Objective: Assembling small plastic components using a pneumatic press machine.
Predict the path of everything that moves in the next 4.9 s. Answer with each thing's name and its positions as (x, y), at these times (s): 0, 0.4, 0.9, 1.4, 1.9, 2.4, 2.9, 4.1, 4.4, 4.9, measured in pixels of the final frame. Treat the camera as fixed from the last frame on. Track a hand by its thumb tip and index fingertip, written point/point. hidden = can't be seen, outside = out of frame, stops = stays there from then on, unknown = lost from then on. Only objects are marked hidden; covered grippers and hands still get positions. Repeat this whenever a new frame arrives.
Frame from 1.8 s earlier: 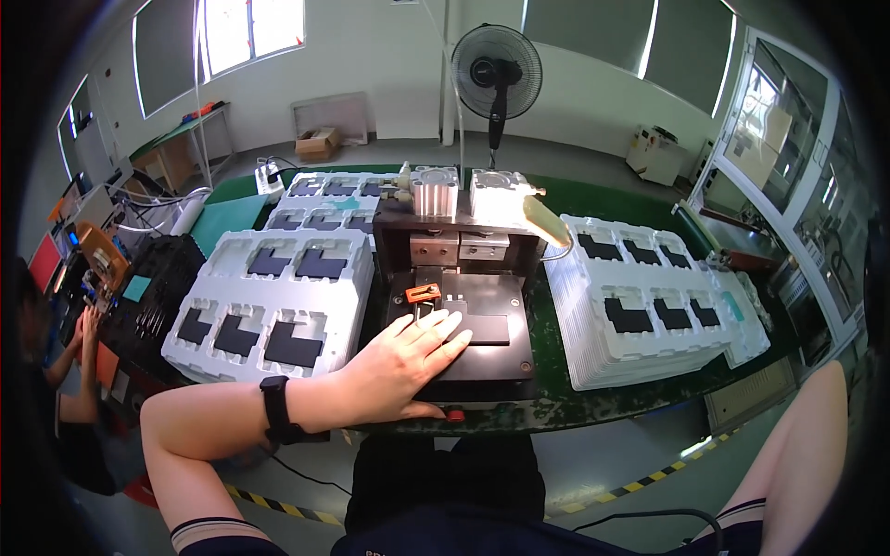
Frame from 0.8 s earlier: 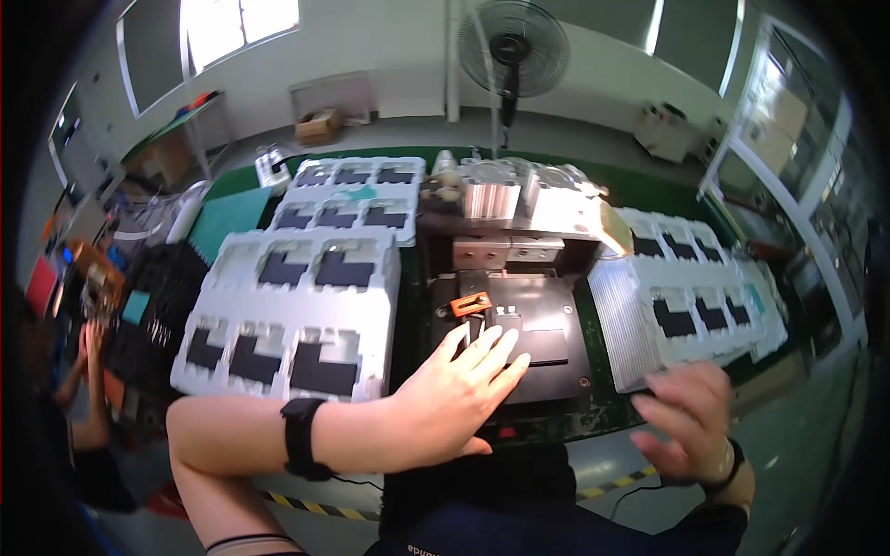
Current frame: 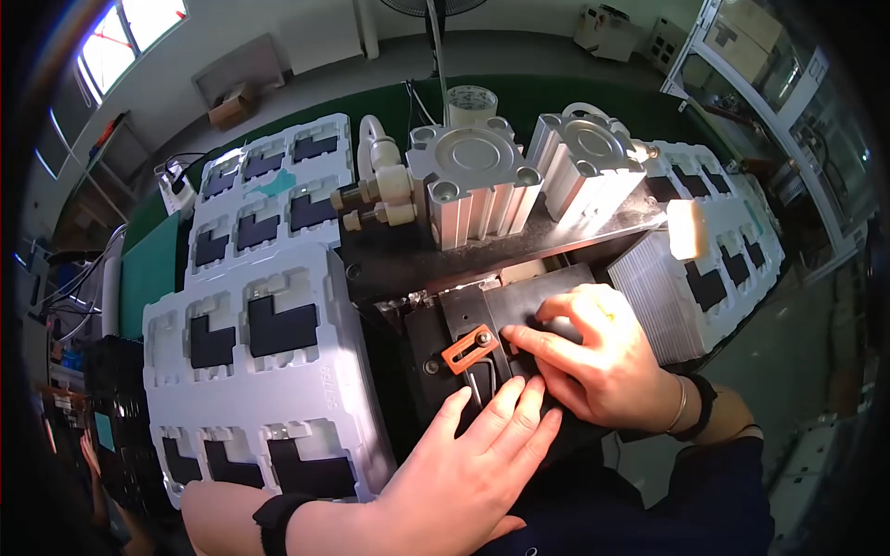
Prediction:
black L-shaped flat part: (540, 364) (548, 375) (549, 370) (521, 319) (519, 316) (572, 349) (397, 406) (168, 356) stops
black L-shaped flat part: (281, 329) (281, 329) (281, 329) (281, 329) (281, 329) (281, 329) hidden (256, 358) (568, 389) (552, 380)
left hand: (519, 521)/(546, 421) (521, 524)/(551, 425) (528, 518)/(552, 407) (532, 478)/(510, 359) (531, 478)/(514, 360) (533, 421)/(523, 364) (323, 361)/(327, 307) (221, 399)/(186, 346) (291, 533)/(234, 413) (521, 524)/(533, 422)
right hand: (540, 370)/(521, 339) (550, 384)/(529, 359) (568, 415)/(560, 372) (547, 360)/(541, 324) (546, 358)/(541, 325) (579, 373)/(579, 347) (589, 442)/(585, 368) (307, 351)/(286, 325) (592, 372)/(577, 353) (545, 383)/(542, 364)

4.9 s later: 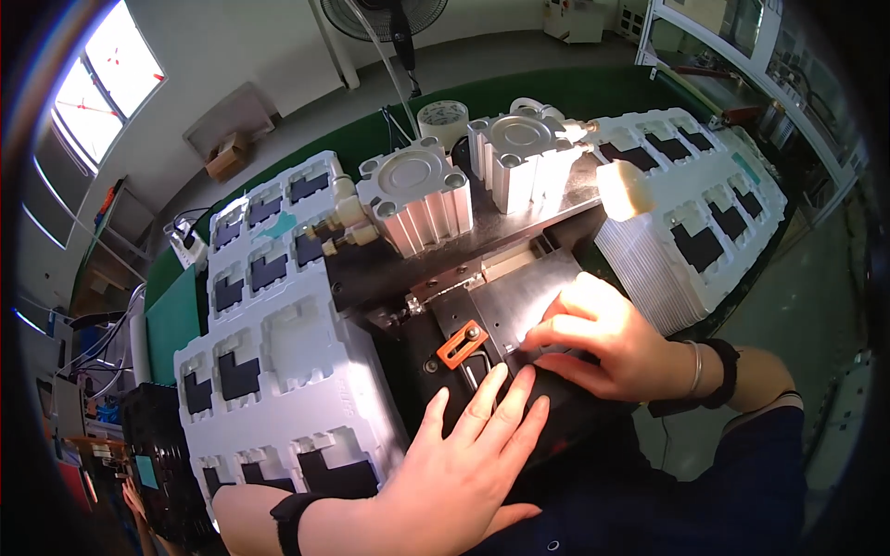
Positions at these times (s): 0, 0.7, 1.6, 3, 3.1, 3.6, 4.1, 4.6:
black L-shaped flat part: (545, 361) (542, 367) (500, 304) (283, 357) (288, 351) (290, 351) stops
black L-shaped flat part: (238, 377) (238, 377) (238, 377) (238, 377) (238, 377) (238, 377) (214, 383) (546, 373)
left hand: (539, 509)/(536, 405) (526, 520)/(544, 417) (511, 453)/(506, 351) outside/(521, 519) outside/(527, 522) outside/(544, 526) outside/(530, 519) (512, 534)/(526, 486)
right hand: (544, 366)/(536, 348) (555, 371)/(525, 352) (534, 346)/(520, 310) (314, 364)/(310, 341) (321, 359)/(314, 336) (268, 379)/(261, 354) (242, 383)/(229, 365) (581, 377)/(563, 346)

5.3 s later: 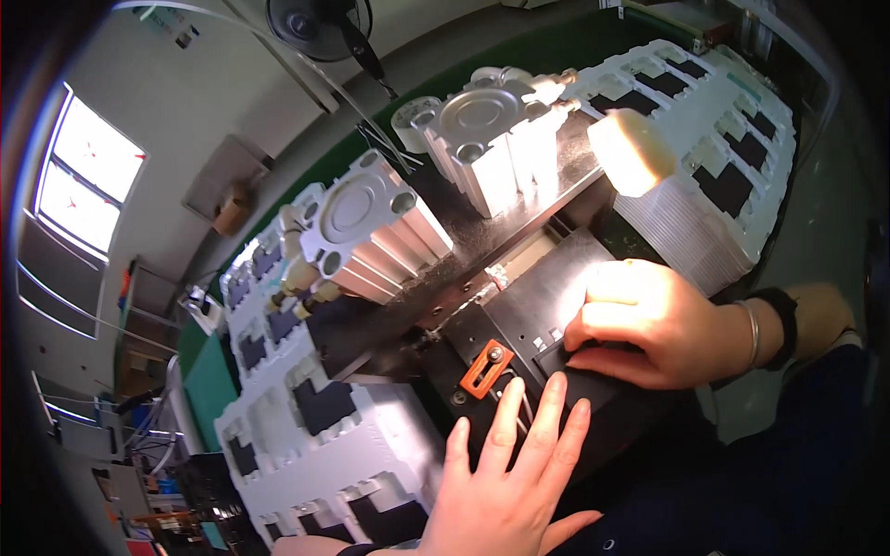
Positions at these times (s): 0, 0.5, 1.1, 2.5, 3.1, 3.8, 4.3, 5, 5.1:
black L-shaped flat part: (576, 370) (570, 379) (565, 367) (555, 315) (301, 457) (276, 435) stops
black L-shaped flat part: (325, 530) (325, 530) (325, 530) (325, 530) (325, 530) (325, 530) (277, 536) (589, 386) (585, 383)
left hand: (588, 515)/(575, 411) (599, 522)/(590, 425) (584, 520)/(585, 419) (602, 519)/(631, 460) outside/(624, 530) outside/(645, 551) outside/(608, 546) (584, 512)/(569, 407) (581, 511)/(560, 410)
right hand: (576, 367)/(580, 343) (585, 370)/(560, 353) (574, 357)/(540, 320) (600, 343)/(581, 319) (350, 465)/(319, 441) (361, 550)/(352, 530) (294, 513)/(285, 513) (601, 364)/(592, 351) (582, 367)/(580, 350)

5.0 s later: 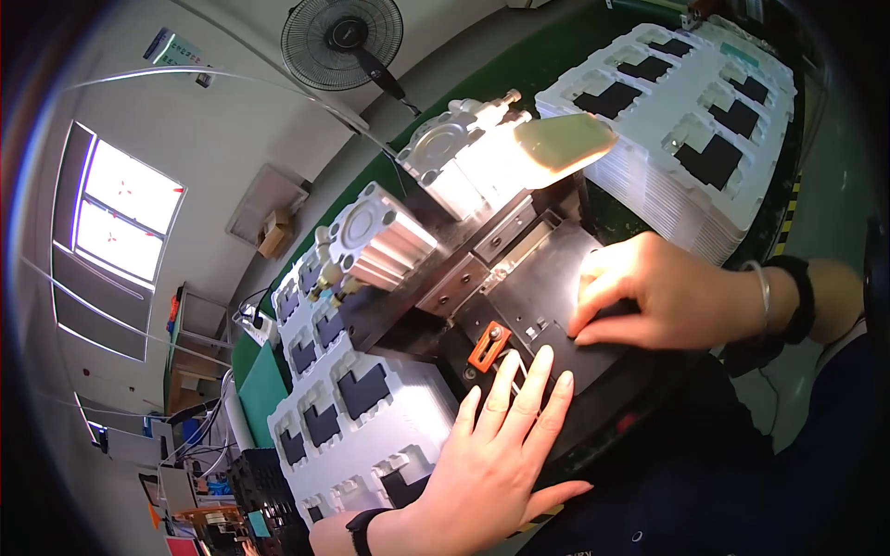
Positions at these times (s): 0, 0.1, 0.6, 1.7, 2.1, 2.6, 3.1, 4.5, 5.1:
black L-shaped flat part: (576, 359) (573, 356) (556, 354) (530, 310) (523, 304) (528, 296) (537, 347) (359, 510) (359, 510)
black L-shaped flat part: hidden hidden hidden hidden hidden hidden hidden (402, 495) (562, 358)
left hand: (586, 487)/(563, 381) (584, 486)/(557, 385) (584, 498)/(570, 390) (556, 448)/(553, 366) (604, 481)/(561, 385) (614, 509)/(620, 415) unknown
right hand: (588, 338)/(580, 327) (572, 343)/(569, 327) (579, 343)/(544, 325) (581, 330)/(557, 307) (576, 323)/(544, 300) (576, 307)/(557, 286) (607, 363)/(587, 341) (433, 491)/(414, 492) (587, 349)/(568, 330)

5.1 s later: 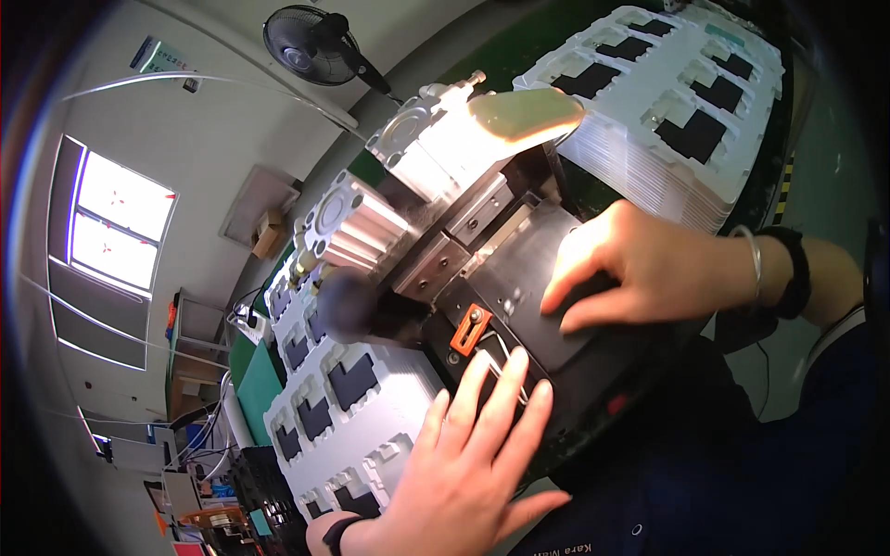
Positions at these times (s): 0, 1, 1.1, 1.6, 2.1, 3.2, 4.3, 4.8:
black L-shaped flat part: (553, 338) (548, 328) (549, 329) (513, 283) (512, 283) (411, 490) (405, 483) (405, 483)
black L-shaped flat part: (314, 509) (314, 509) (314, 509) (314, 509) (314, 509) (314, 509) (271, 501) (561, 328)
left hand: (565, 496)/(542, 392) (589, 485)/(559, 372) (587, 487)/(558, 371) (566, 475)/(546, 355) (582, 501)/(568, 368) outside outside (571, 515)/(576, 448)
right hand: (579, 328)/(559, 309) (572, 324)/(537, 301) (572, 325)/(536, 296) (561, 298)/(539, 270) (560, 294)/(538, 267) (442, 495)/(433, 480) (301, 489)/(273, 479) (592, 309)/(574, 292)

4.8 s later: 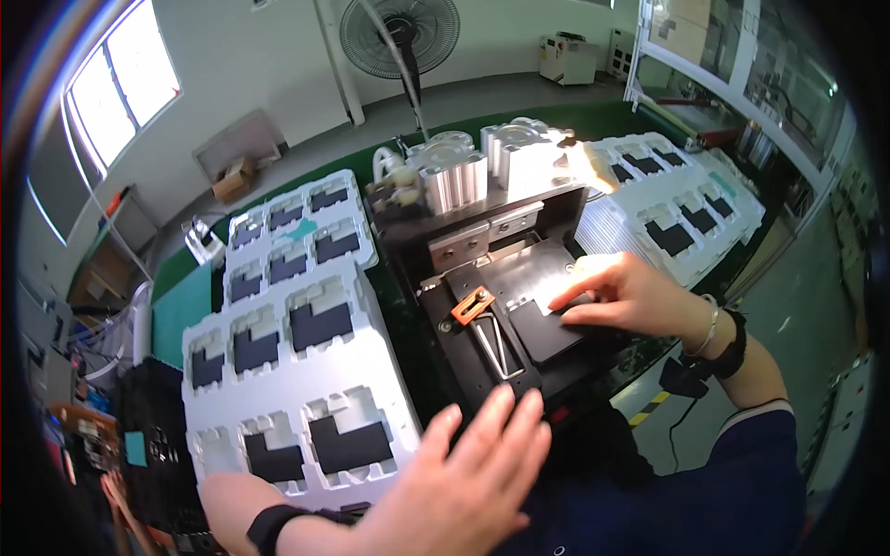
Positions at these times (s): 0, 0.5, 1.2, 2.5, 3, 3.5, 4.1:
black L-shaped flat part: (545, 332) (539, 328) (536, 308) (516, 276) (485, 337) (217, 479) (206, 477)
left hand: (519, 510)/(537, 439) (548, 472)/(531, 375) (537, 472)/(540, 369) (536, 537)/(575, 441) outside/(416, 540) outside/(309, 551) outside/(272, 523)
right hand: (571, 326)/(557, 311) (540, 332)/(529, 314) (559, 343)/(538, 289) (551, 313)/(542, 287) (566, 326)/(529, 311) (235, 469)/(223, 465) (288, 472)/(247, 437)

